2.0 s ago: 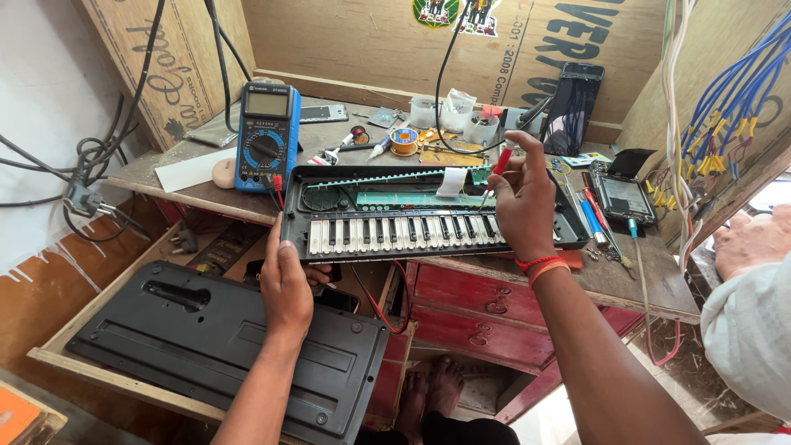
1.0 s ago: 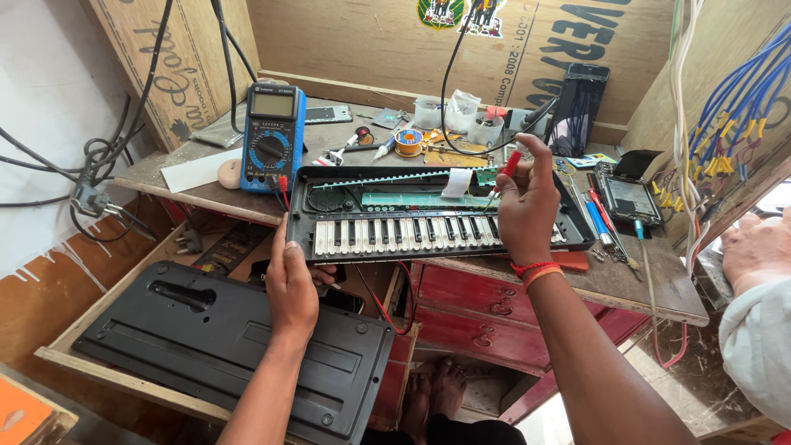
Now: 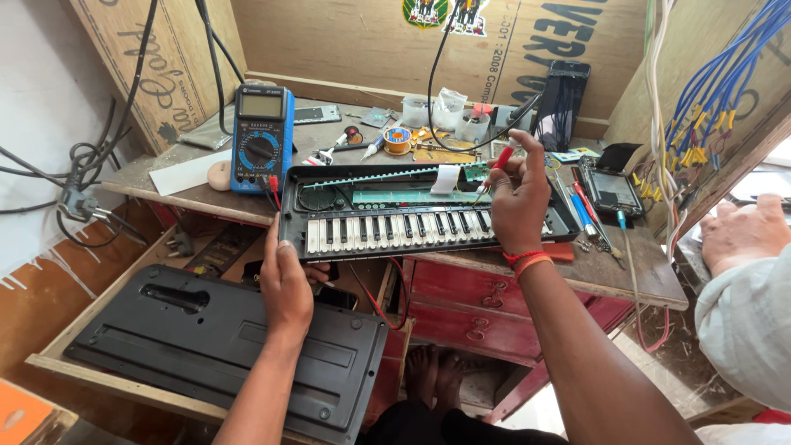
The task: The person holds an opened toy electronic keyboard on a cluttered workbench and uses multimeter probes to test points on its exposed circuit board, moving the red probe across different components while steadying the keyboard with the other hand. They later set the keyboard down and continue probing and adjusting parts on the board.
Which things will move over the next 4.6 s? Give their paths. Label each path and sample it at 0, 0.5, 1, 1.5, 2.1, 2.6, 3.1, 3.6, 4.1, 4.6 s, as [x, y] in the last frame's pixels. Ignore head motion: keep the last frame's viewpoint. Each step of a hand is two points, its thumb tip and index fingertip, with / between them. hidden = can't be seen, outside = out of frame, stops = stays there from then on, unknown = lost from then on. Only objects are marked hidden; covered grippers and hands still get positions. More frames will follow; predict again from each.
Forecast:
red-handled screwdriver: [501, 162] [496, 162] [491, 162] [499, 162] [496, 163] [496, 160] [505, 159] [456, 165] [443, 166] [443, 166]
right hand: [497, 169]/[511, 134] [485, 171]/[507, 134] [480, 170]/[497, 134] [491, 170]/[509, 132] [484, 173]/[506, 135] [490, 170]/[505, 130] [495, 168]/[521, 128] [444, 179]/[466, 138] [428, 178]/[448, 141] [441, 177]/[446, 140]

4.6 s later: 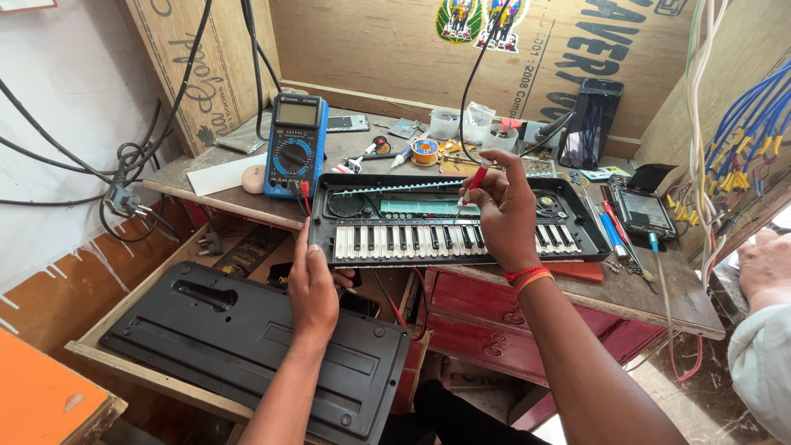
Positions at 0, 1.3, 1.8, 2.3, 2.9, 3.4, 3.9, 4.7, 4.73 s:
right hand: [473, 191]/[481, 155] [461, 180]/[480, 150] [463, 188]/[471, 149] stops

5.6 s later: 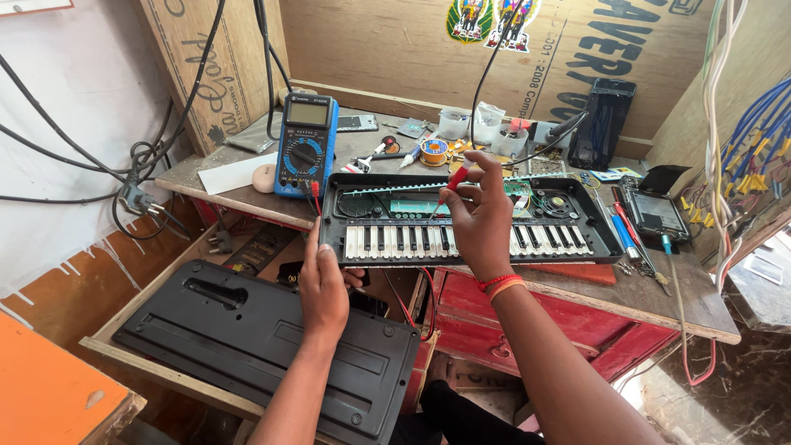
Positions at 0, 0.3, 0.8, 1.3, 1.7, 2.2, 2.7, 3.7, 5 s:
red-handled screwdriver: [456, 180] [455, 181] [459, 182] [436, 182] [439, 182] stops
right hand: [444, 193]/[466, 155] [444, 193]/[464, 157] [448, 194]/[470, 159] [433, 192]/[440, 156] [426, 191]/[441, 156] [432, 188]/[449, 157] [437, 186]/[452, 158] [435, 181]/[444, 158] [429, 184]/[444, 156]

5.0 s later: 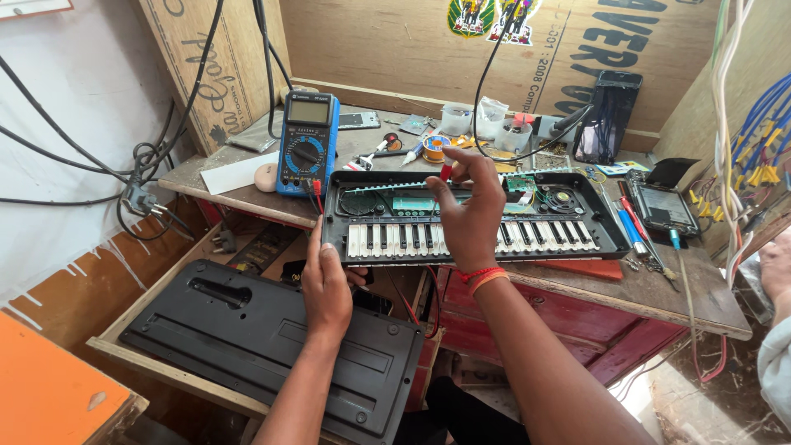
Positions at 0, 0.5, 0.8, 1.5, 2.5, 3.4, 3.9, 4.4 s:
red-handled screwdriver: [445, 177] [446, 174] [445, 176] [450, 173] [415, 181] [401, 191] [400, 179] [398, 176]
right hand: [431, 181]/[446, 151] [438, 185]/[448, 148] [432, 190]/[448, 146] [439, 187]/[456, 145] [409, 194]/[424, 155] [402, 203]/[398, 166] [391, 186]/[393, 144] [387, 177]/[399, 158]

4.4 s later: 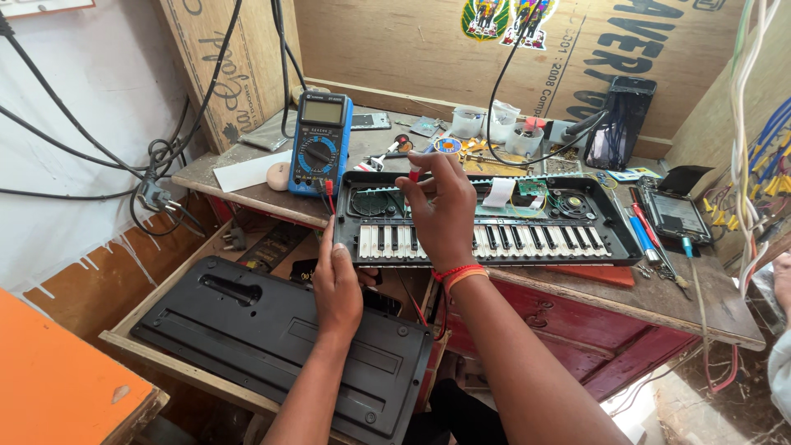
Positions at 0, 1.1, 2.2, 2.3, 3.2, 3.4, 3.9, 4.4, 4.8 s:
red-handled screwdriver: [413, 179] [409, 175] [409, 178] [410, 178] [409, 181] [408, 179] [419, 177] [404, 176] [386, 180]
right hand: [402, 180]/[414, 162] [406, 180]/[407, 152] [407, 189]/[405, 148] [404, 190]/[409, 149] [400, 193]/[408, 149] [413, 194]/[402, 149] [409, 190]/[420, 146] [393, 189]/[410, 148] [378, 192]/[391, 153]

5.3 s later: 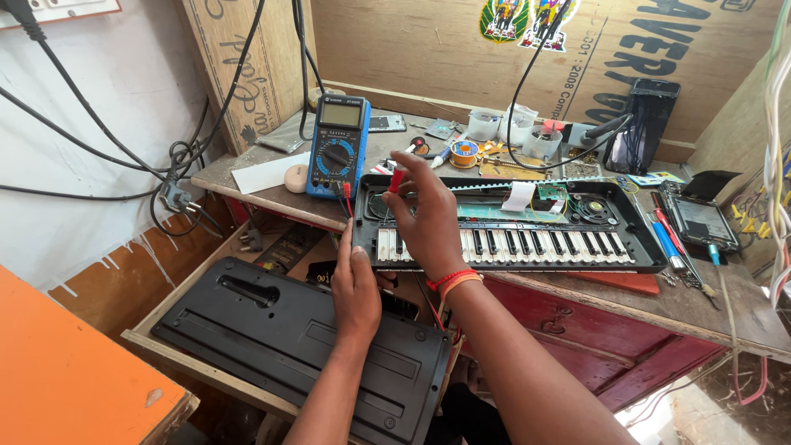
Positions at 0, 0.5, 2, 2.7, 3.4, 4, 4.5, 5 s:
right hand: [386, 197]/[394, 155] [391, 196]/[390, 157] [382, 181]/[399, 163] [400, 181]/[404, 162] [391, 191]/[400, 164] [387, 188]/[396, 164] [381, 187]/[402, 167] [386, 182]/[397, 163]

